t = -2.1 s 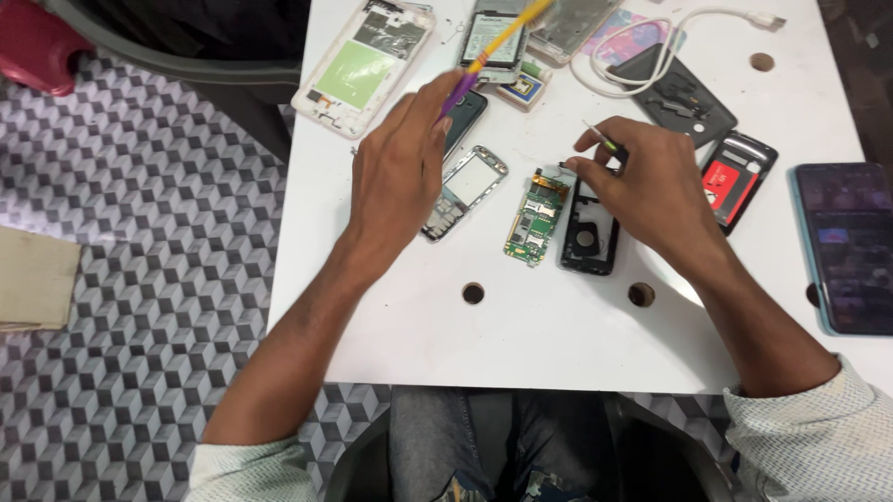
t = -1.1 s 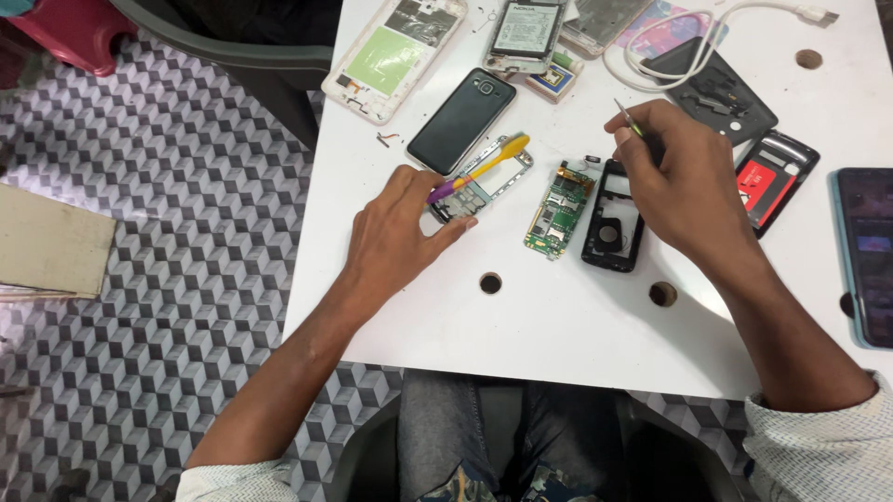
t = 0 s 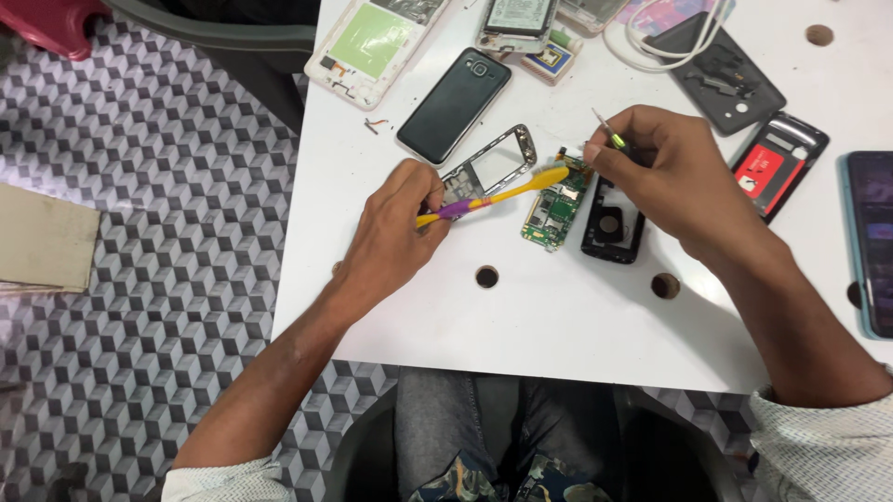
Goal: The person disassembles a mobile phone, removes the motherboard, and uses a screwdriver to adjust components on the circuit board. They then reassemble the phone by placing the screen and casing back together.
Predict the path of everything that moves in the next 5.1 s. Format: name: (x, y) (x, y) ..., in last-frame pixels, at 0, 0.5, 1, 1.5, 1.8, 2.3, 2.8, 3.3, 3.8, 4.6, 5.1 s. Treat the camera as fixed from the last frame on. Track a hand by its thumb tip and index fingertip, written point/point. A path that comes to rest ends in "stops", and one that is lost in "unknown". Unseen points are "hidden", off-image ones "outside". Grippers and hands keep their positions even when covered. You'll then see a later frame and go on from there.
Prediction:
yellow and purple toothbrush: (472, 205) (437, 166) (442, 174) (437, 164) (438, 163) (441, 164) (392, 144) (366, 152) (374, 141) (406, 148) (406, 148)
green and black screwdriver: (621, 144) (613, 149) (610, 152) (627, 147) (604, 159) (597, 166) (590, 174) (599, 149) (569, 172) (465, 169) (493, 164)
green phone motherboard: (557, 204) (550, 200) (548, 201) (554, 202) (553, 201) (545, 210) (526, 248) stops
silver phone front casing with keypad: (483, 173) (473, 168) (465, 169) (473, 175) (471, 176) (474, 176) (479, 181) stops
left hand: (446, 219)/(431, 203) (444, 200)/(419, 194) (437, 199)/(423, 169) (432, 188)/(431, 161) (435, 186)/(434, 159) (433, 188)/(434, 162) (391, 170)/(386, 152) (373, 177)/(358, 154) (375, 146)/(369, 108) (479, 174)/(471, 162) (503, 201)/(487, 170)
right hand: (587, 151)/(588, 155) (576, 162)/(578, 163) (574, 165)/(577, 163) (576, 168)/(604, 127) (571, 204)/(588, 145) (562, 217)/(567, 178) (556, 203)/(559, 169) (572, 167)/(567, 141) (565, 201)/(521, 153) (604, 206)/(627, 127) (606, 287)/(602, 165)

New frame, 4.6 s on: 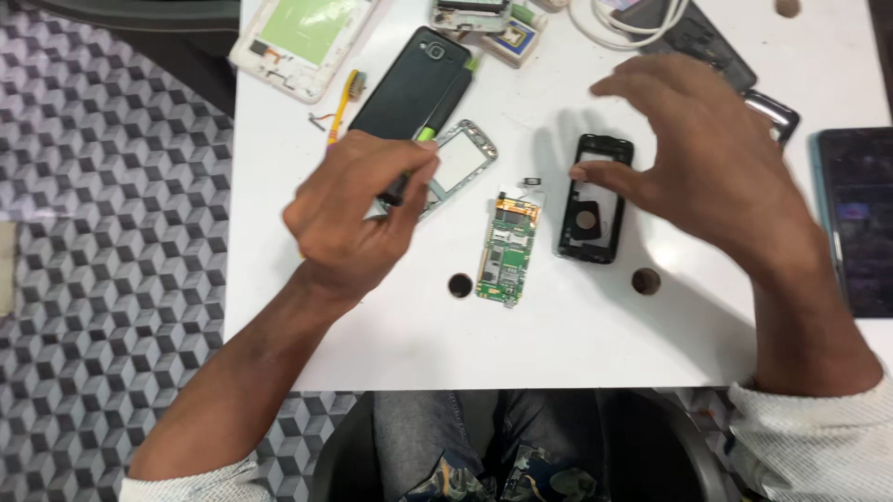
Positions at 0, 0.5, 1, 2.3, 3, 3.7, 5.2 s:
green and black screwdriver: (414, 156) (447, 149) (401, 142) (391, 195) (369, 170) (442, 259) (447, 272)
black phone inner frame: (594, 198) (595, 180) (608, 144) stops
left hand: (433, 159)/(420, 149) (462, 193)/(440, 157) (411, 162)/(397, 128) (443, 203)/(445, 176) (418, 167)/(419, 162) (475, 277)/(495, 250) (484, 279)/(495, 259)
right hand: (582, 181)/(606, 88) (586, 266)/(579, 130) (555, 272)/(539, 108) (560, 224)/(484, 196) (568, 226)/(480, 205) (551, 232)/(486, 209) (545, 225)/(485, 211)

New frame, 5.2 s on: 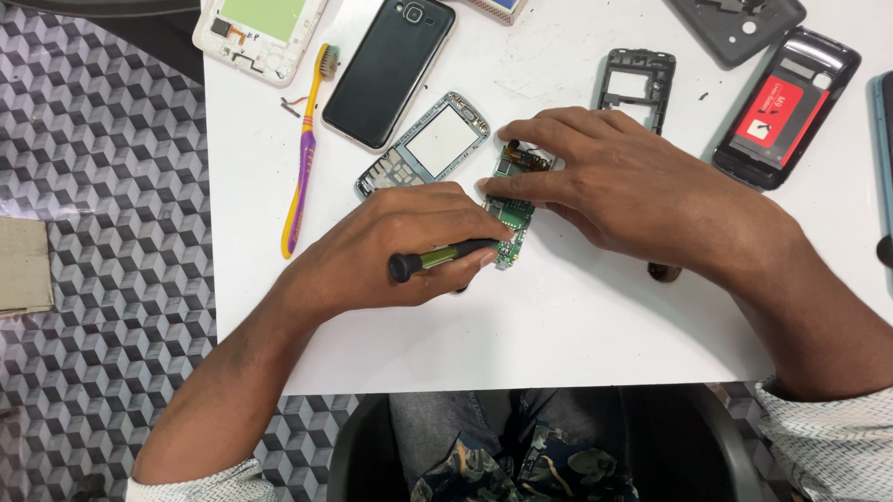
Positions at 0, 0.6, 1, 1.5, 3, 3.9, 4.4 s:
left hand: (490, 261)/(503, 237) (492, 262)/(505, 241) (493, 259)/(503, 238) (489, 258)/(496, 240) (496, 260)/(498, 252) (481, 246)/(479, 252) (487, 248)/(482, 255)

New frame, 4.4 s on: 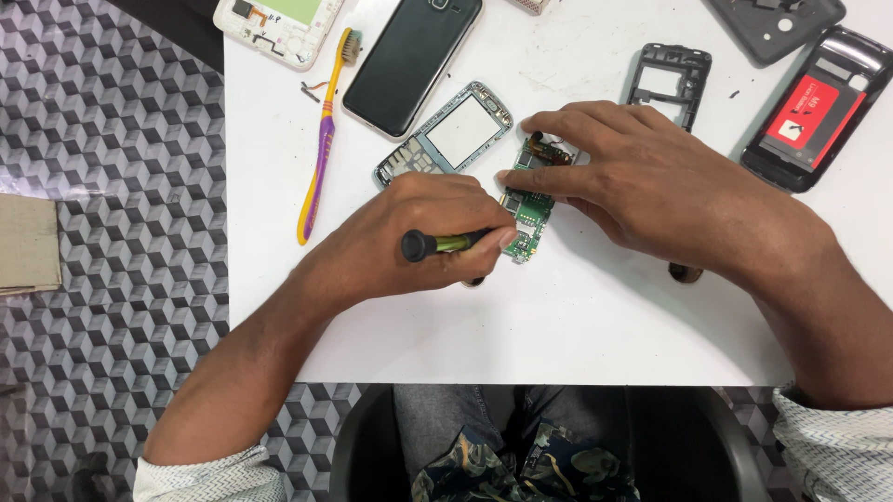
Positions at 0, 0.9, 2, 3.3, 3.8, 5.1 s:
green and black screwdriver: (456, 243) (458, 245) (439, 235) (456, 244) (446, 236) (452, 226)
left hand: (509, 238)/(503, 244) (510, 244)/(504, 244) (493, 226)/(488, 231) (504, 233)/(495, 228) (498, 225)/(481, 233) (499, 220)/(480, 225)

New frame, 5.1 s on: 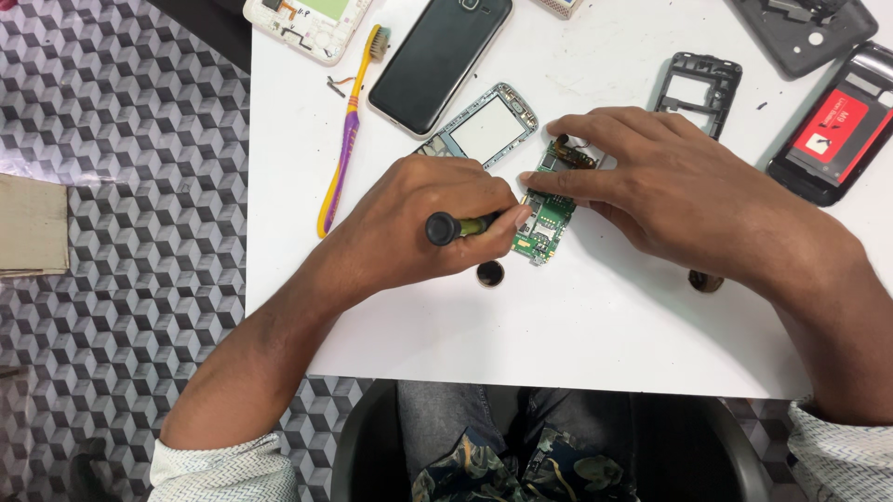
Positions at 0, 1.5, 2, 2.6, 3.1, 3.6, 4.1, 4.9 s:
left hand: (523, 220)/(503, 224) (522, 212)/(507, 207) (528, 212)/(512, 201) (528, 213)/(515, 200) (529, 215)/(514, 204) (529, 215)/(519, 201) (528, 217)/(512, 206) (528, 217)/(515, 211)

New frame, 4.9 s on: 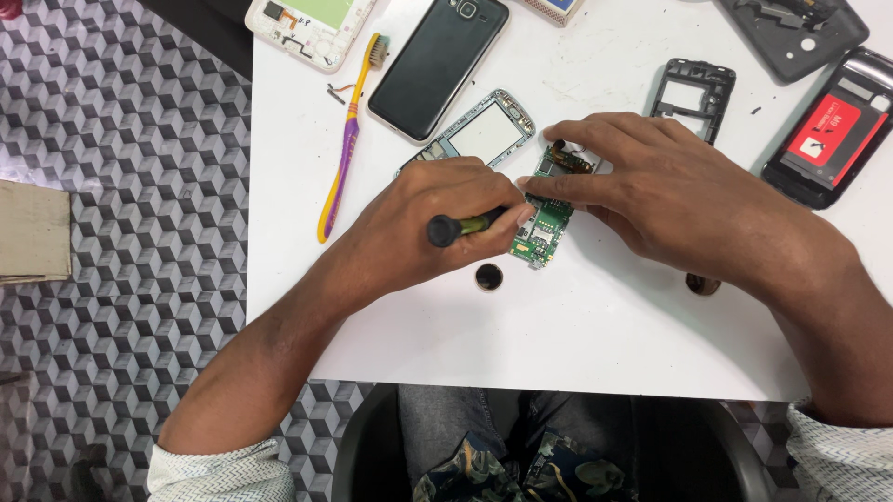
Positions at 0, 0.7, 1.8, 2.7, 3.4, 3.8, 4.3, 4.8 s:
green and black screwdriver: (474, 223) (479, 227) (407, 137) (501, 209) (511, 220) (500, 206) stops
green phone motherboard: (548, 208) (548, 208) (549, 197) (563, 185) (560, 177) stops
left hand: (526, 220)/(514, 214) (529, 225)/(522, 216) (469, 109)/(464, 79) (539, 210)/(540, 183) (544, 206)/(542, 189) (536, 188)/(534, 170) (539, 207)/(550, 174) (539, 201)/(549, 173)
right hand: (602, 198)/(531, 184) (597, 201)/(535, 185) (652, 84)/(665, 60) (595, 165)/(609, 105) (592, 160)/(608, 109) (592, 161)/(611, 120) (600, 158)/(606, 124) (598, 155)/(605, 124)

